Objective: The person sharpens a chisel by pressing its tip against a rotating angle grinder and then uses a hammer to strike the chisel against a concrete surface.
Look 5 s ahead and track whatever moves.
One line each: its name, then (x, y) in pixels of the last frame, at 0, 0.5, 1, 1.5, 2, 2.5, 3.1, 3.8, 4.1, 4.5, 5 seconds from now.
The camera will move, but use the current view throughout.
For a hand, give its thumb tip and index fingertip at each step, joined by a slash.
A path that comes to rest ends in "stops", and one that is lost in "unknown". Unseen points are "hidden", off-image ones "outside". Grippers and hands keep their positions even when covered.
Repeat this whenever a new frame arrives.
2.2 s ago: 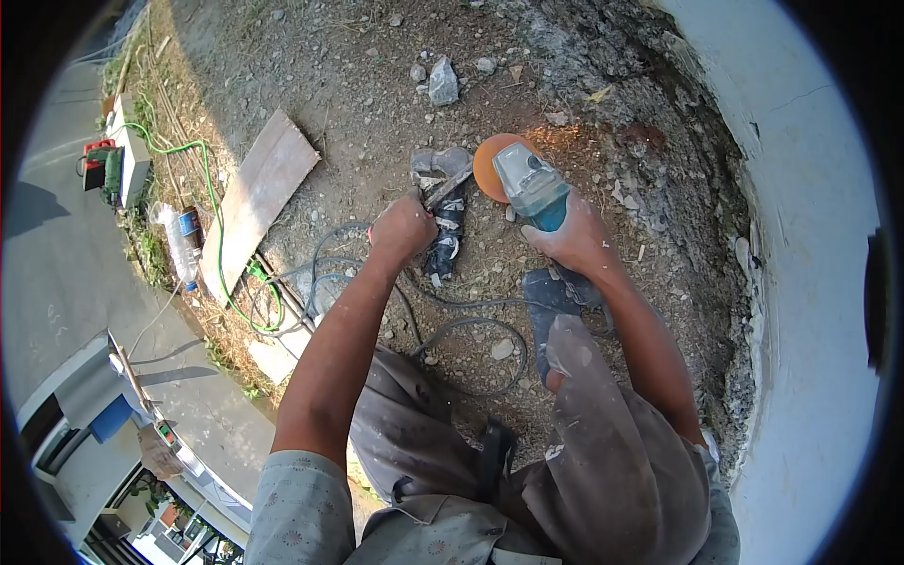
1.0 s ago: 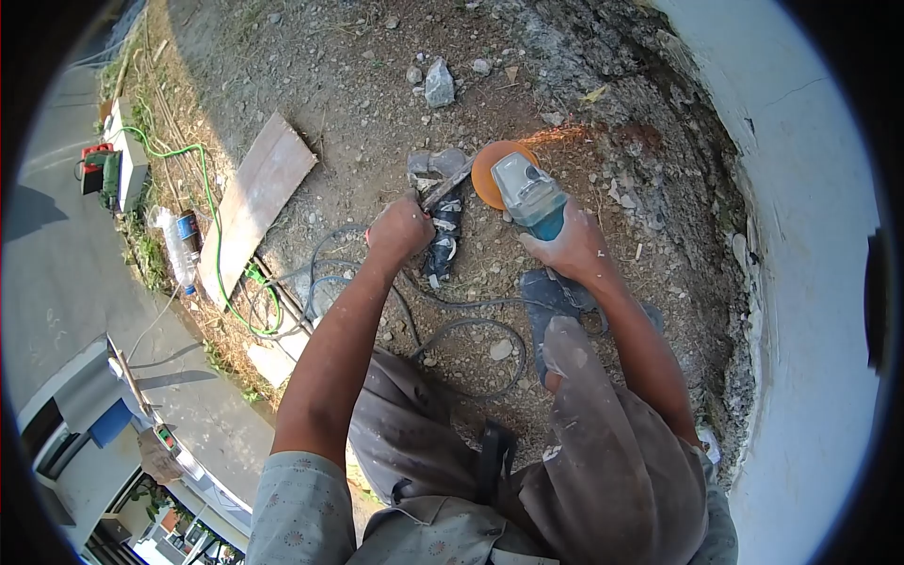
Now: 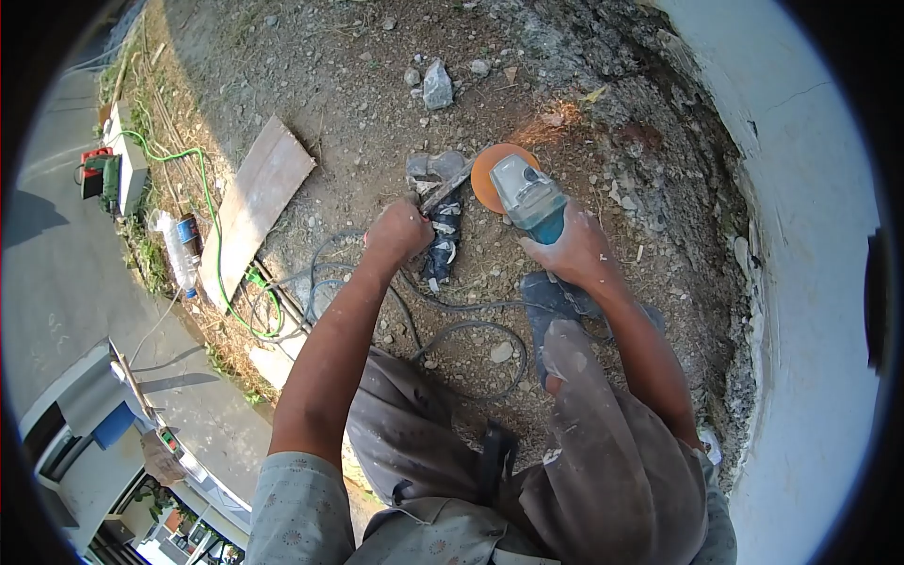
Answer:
teal angle grinder with orange disc: (533, 198) (531, 191) (524, 184) (548, 159) (529, 186) (526, 184) (539, 182) (543, 172) (539, 181) (514, 189) (535, 171)
right hand: (528, 242)/(560, 211) (525, 236)/(557, 205) (521, 230)/(554, 199) (539, 202)/(572, 175) (523, 231)/(557, 199) (522, 226)/(554, 198) (533, 228)/(565, 195) (534, 213)/(568, 184) (534, 226)/(565, 197) (513, 236)/(547, 200) (527, 214)/(560, 182)

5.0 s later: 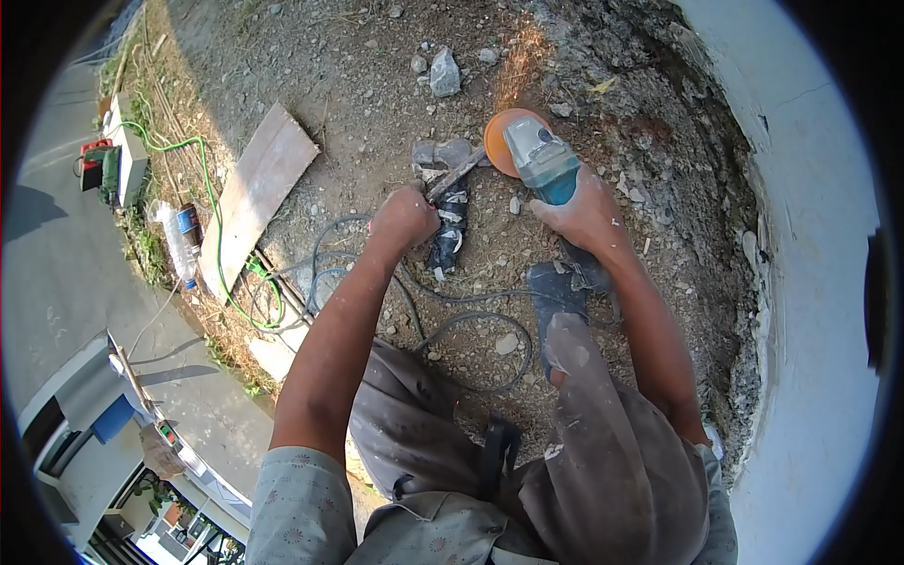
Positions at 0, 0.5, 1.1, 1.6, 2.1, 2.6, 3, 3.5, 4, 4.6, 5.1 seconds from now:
teal angle grinder with orange disc: (544, 160) (532, 176) (536, 169) (551, 169) (526, 177) (574, 150) (530, 182) (525, 177) (569, 146) (526, 178) (544, 156)
right hand: (536, 203)/(569, 172) (529, 224)/(562, 192) (528, 215)/(563, 186) (542, 215)/(576, 185) (525, 223)/(559, 193) (556, 197)/(592, 174) (531, 228)/(562, 200) (529, 223)/(558, 194) (555, 192)/(588, 168) (528, 222)/(557, 196) (539, 201)/(571, 177)

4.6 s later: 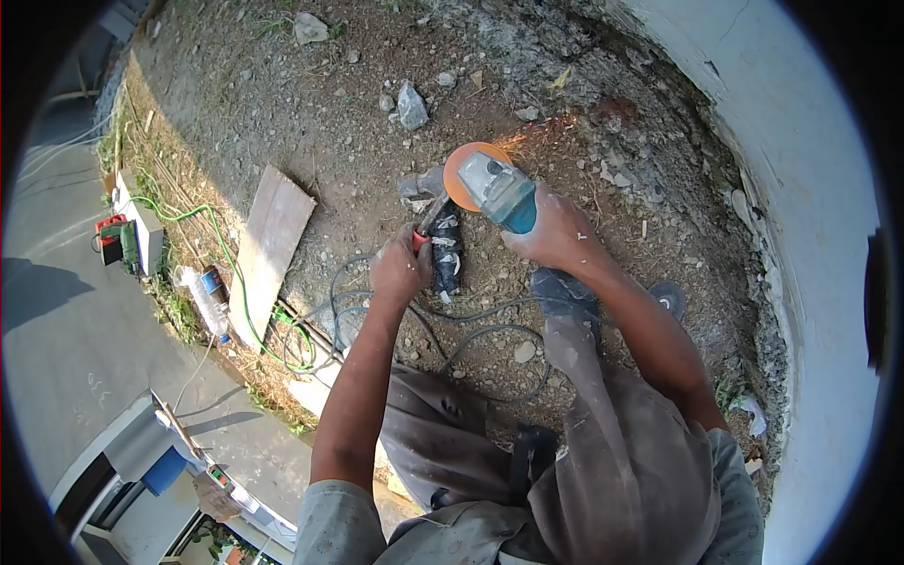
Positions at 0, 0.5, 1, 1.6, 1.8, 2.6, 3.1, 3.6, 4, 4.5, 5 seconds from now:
teal angle grinder with orange disc: (503, 191) (516, 165) (558, 165) (549, 185) (554, 184) (527, 175) (515, 188) (509, 187) (508, 186) (501, 199) (505, 191)
steel chisel with red handle: (425, 225) (424, 226) (380, 226) (375, 235) (382, 224) (425, 226) stops
left hand: (427, 247)/(415, 237) (426, 246)/(414, 241) (397, 249)/(386, 238) (397, 246)/(387, 231) (400, 242)/(387, 229) (419, 249)/(410, 241) stops
right hand: (513, 233)/(538, 201) (519, 210)/(548, 179) (548, 210)/(579, 180) (539, 230)/(572, 196) (544, 229)/(578, 197) (520, 220)/(549, 182) (512, 232)/(540, 190) (507, 233)/(538, 192) (507, 230)/(534, 191) (505, 243)/(533, 198) (507, 235)/(535, 193)

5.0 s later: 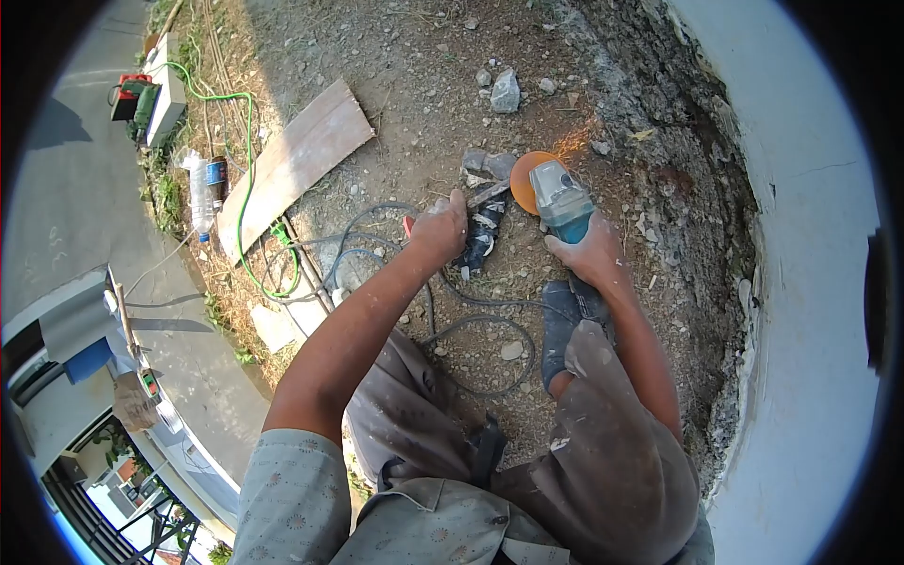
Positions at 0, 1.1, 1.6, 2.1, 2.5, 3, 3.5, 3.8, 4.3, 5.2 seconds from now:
teal angle grinder with orange disc: (562, 202) (561, 201) (562, 201) (563, 200) (580, 188) (565, 201) (558, 204) (551, 206) (557, 202) (563, 198)
right hand: (552, 240)/(584, 215) (551, 241)/(583, 214) (551, 240)/(582, 215) (553, 240)/(582, 214) (566, 223)/(597, 206) (554, 240)/(584, 217) (548, 244)/(580, 219) (544, 246)/(577, 221) (551, 242)/(583, 219) (554, 237)/(586, 213)

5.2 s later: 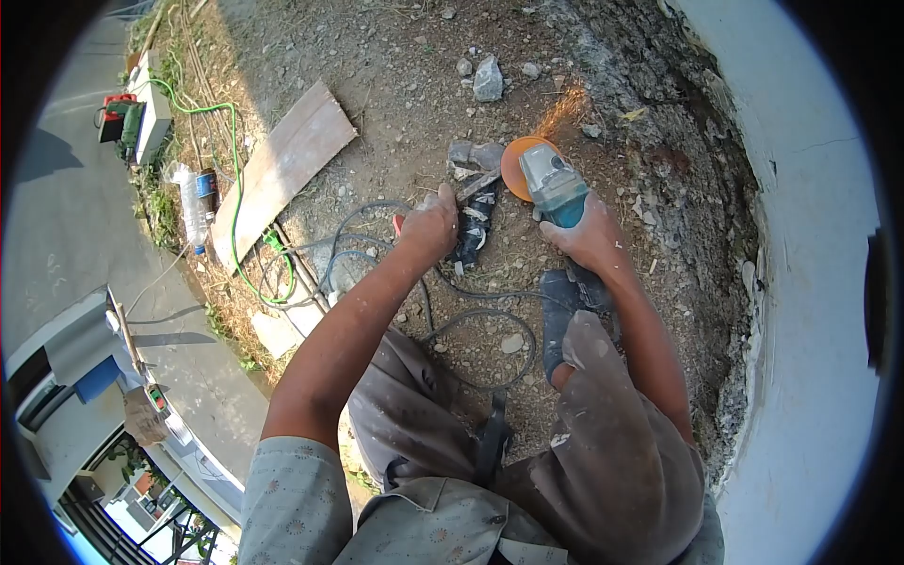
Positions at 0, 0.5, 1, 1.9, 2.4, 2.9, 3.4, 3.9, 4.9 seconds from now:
teal angle grinder with orange disc: (554, 185) (558, 184) (554, 189) (552, 198) (553, 200) (556, 205) (562, 198) (561, 204) (557, 207)
right hand: (546, 226)/(579, 199) (549, 224)/(581, 200) (548, 228)/(580, 199) (547, 243)/(580, 214) stops

